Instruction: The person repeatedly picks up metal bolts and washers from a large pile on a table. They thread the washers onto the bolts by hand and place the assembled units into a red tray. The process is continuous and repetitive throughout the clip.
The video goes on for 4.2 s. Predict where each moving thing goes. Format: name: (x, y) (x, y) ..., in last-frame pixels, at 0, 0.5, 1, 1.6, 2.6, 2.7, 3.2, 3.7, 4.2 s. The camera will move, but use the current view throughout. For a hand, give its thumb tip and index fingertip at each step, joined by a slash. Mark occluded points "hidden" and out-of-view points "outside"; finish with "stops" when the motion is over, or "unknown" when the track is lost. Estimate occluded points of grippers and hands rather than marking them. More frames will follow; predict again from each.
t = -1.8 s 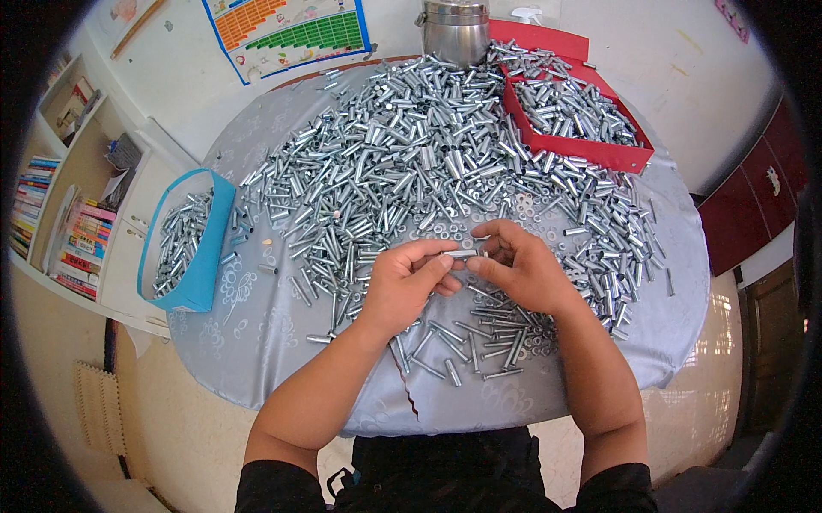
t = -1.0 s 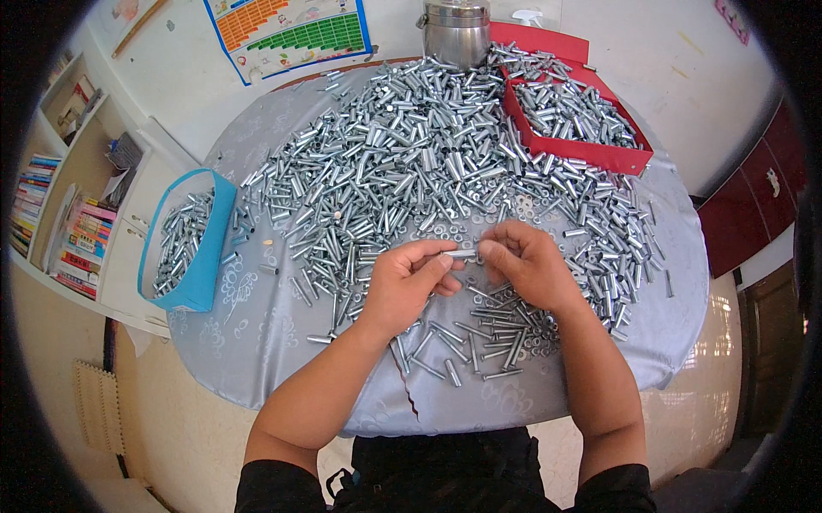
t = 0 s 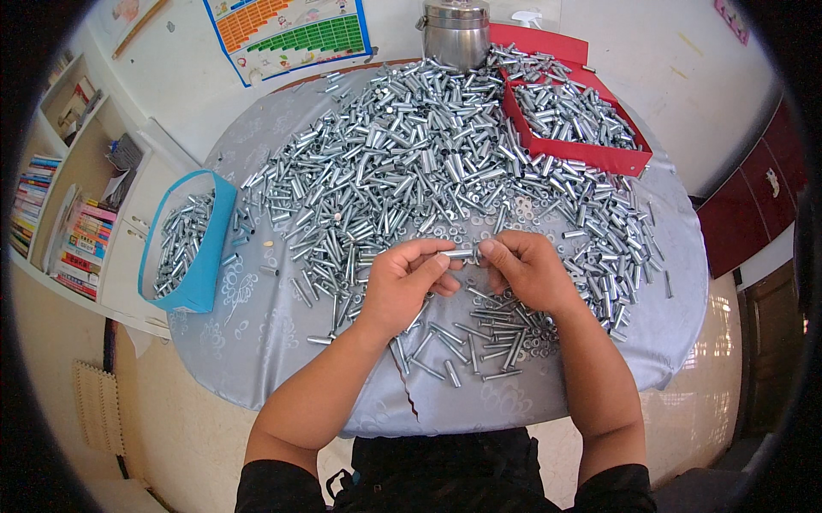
right hand: (480, 259)/(486, 260) (480, 254)/(484, 260) (481, 257)/(482, 258) (478, 260)/(479, 258) (482, 256)/(480, 250) (481, 256)/(480, 253) (561, 190)/(549, 173) (537, 202)/(525, 202) (508, 230)/(506, 224)

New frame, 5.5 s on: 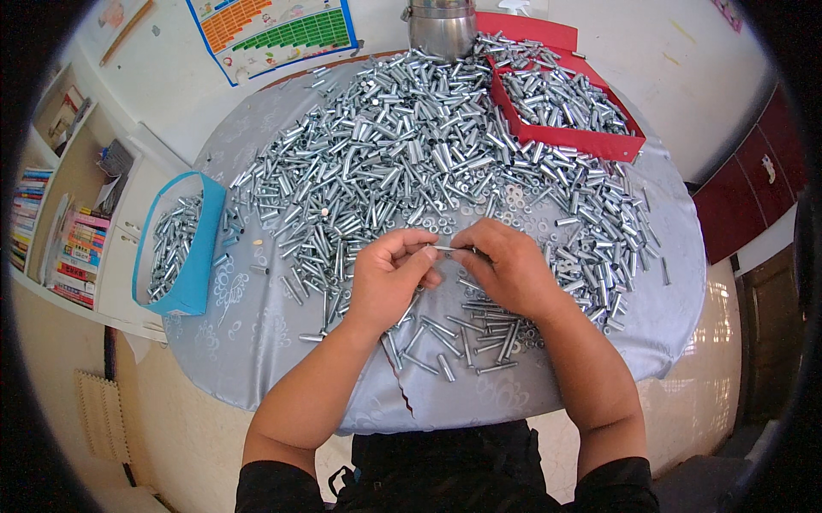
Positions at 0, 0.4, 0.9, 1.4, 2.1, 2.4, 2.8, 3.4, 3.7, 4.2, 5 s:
silver metal sleeve: hidden hidden hidden (478, 233) (454, 243) (446, 249) (437, 241) (441, 244) (443, 245) (443, 243) (445, 250)
right hand: (466, 253)/(468, 243) (529, 246)/(544, 241) (518, 262)/(505, 253) (494, 225)/(483, 218) (474, 247)/(471, 238) (473, 243)/(467, 233) (507, 246)/(507, 235) (497, 246)/(492, 240) (493, 240)/(493, 238) (479, 245)/(477, 247) (470, 255)/(474, 255)

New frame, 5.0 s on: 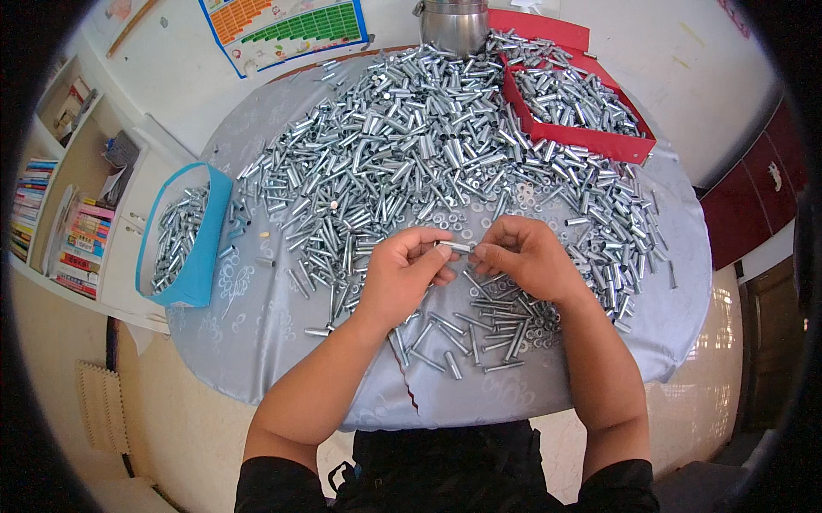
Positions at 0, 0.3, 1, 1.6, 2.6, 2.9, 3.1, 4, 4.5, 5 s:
small silver washer: hidden hidden hidden hidden hidden hidden hidden (495, 236) (481, 238) (479, 234)
right hand: (479, 252)/(483, 253) (477, 261)/(477, 252) (477, 265)/(473, 249) (480, 256)/(479, 240) (488, 245)/(483, 229) (499, 246)/(498, 238) (513, 262)/(506, 253) (505, 234)/(503, 234) (495, 242)/(493, 235) (499, 236)/(496, 228)

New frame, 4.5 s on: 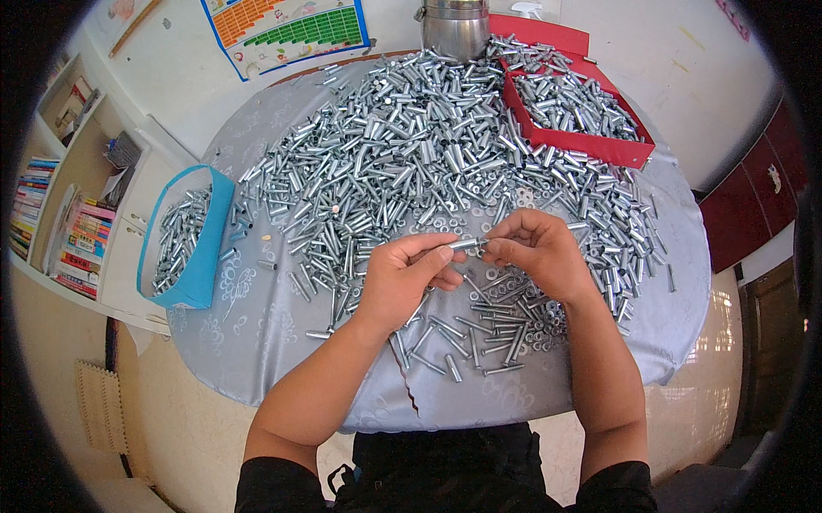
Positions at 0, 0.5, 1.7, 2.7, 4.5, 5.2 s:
left hand: (447, 252)/(455, 239) (446, 250)/(455, 236) (445, 251)/(453, 236) (446, 252)/(455, 237) (418, 233)/(427, 221) (415, 231)/(422, 221)
right hand: (496, 246)/(493, 239) (500, 240)/(497, 233) (491, 250)/(491, 236) (495, 246)/(491, 243) (536, 206)/(526, 207) (540, 196)/(531, 202)

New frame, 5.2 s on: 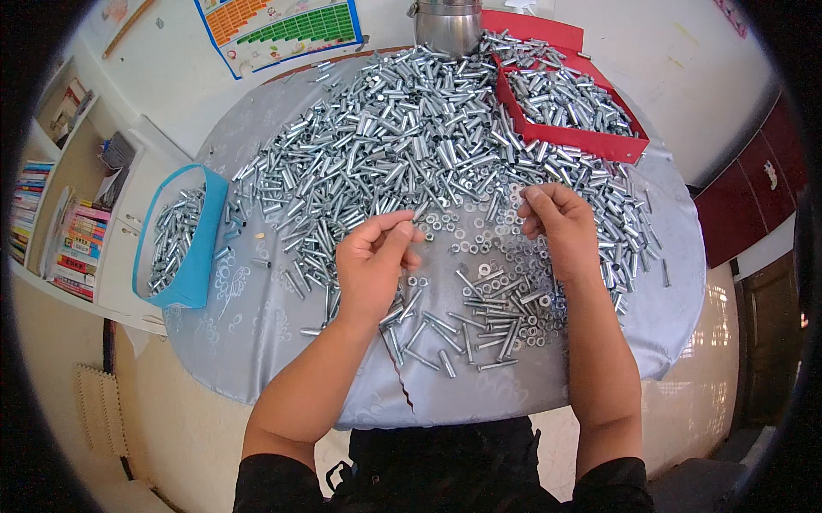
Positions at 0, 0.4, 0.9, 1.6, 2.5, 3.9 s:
silver threaded bolt: (467, 282) (467, 282) (469, 283) (448, 241) (460, 249) (452, 242)
silver metal sleeve: hidden hidden hidden hidden (489, 245) (456, 240)
left hand: (407, 227)/(414, 217) (458, 289)/(464, 274) (452, 285)/(451, 274) (435, 252)/(432, 245) (442, 258)/(443, 248) (440, 252)/(446, 237)
right hand: (532, 191)/(524, 197) (544, 184)/(535, 192) (543, 185)/(535, 191) (534, 297)/(534, 280) (495, 257)/(493, 242) (480, 251)/(481, 240)

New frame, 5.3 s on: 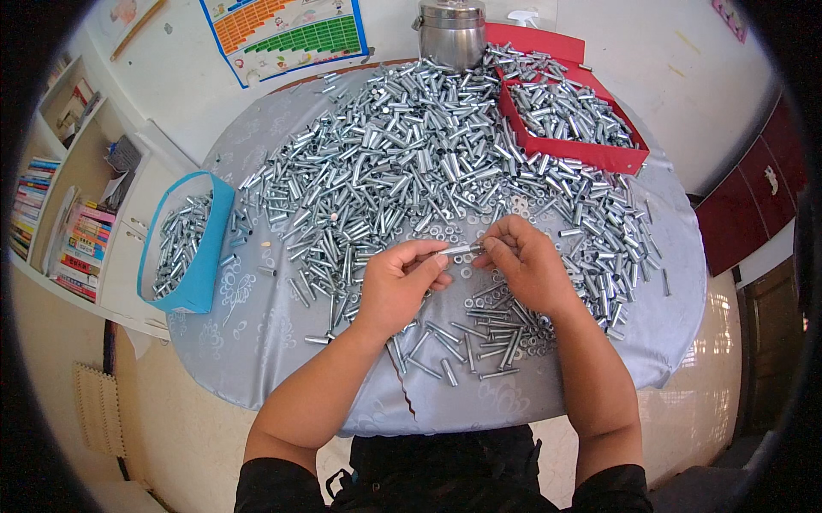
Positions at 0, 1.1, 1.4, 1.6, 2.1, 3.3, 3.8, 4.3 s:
silver threaded bolt: (457, 250) (436, 230) (428, 224) (432, 227) (448, 239) (451, 243) (455, 246) (457, 252)
silver metal sleeve: (455, 250) (436, 230) (427, 224) (431, 227) (447, 239) (449, 243) (453, 246) (457, 252)
left hand: (441, 260)/(446, 247) (421, 242)/(423, 229) (413, 236)/(416, 224) (416, 238)/(419, 226) (432, 251)/(435, 236) (435, 252)/(438, 240) (438, 256)/(442, 241) (441, 259)/(446, 245)
right hand: (489, 243)/(490, 245) (481, 256)/(478, 246) (463, 269)/(452, 260) (456, 269)/(451, 262) (480, 241)/(482, 237) (497, 266)/(493, 254) (485, 254)/(488, 242) (482, 256)/(483, 250)

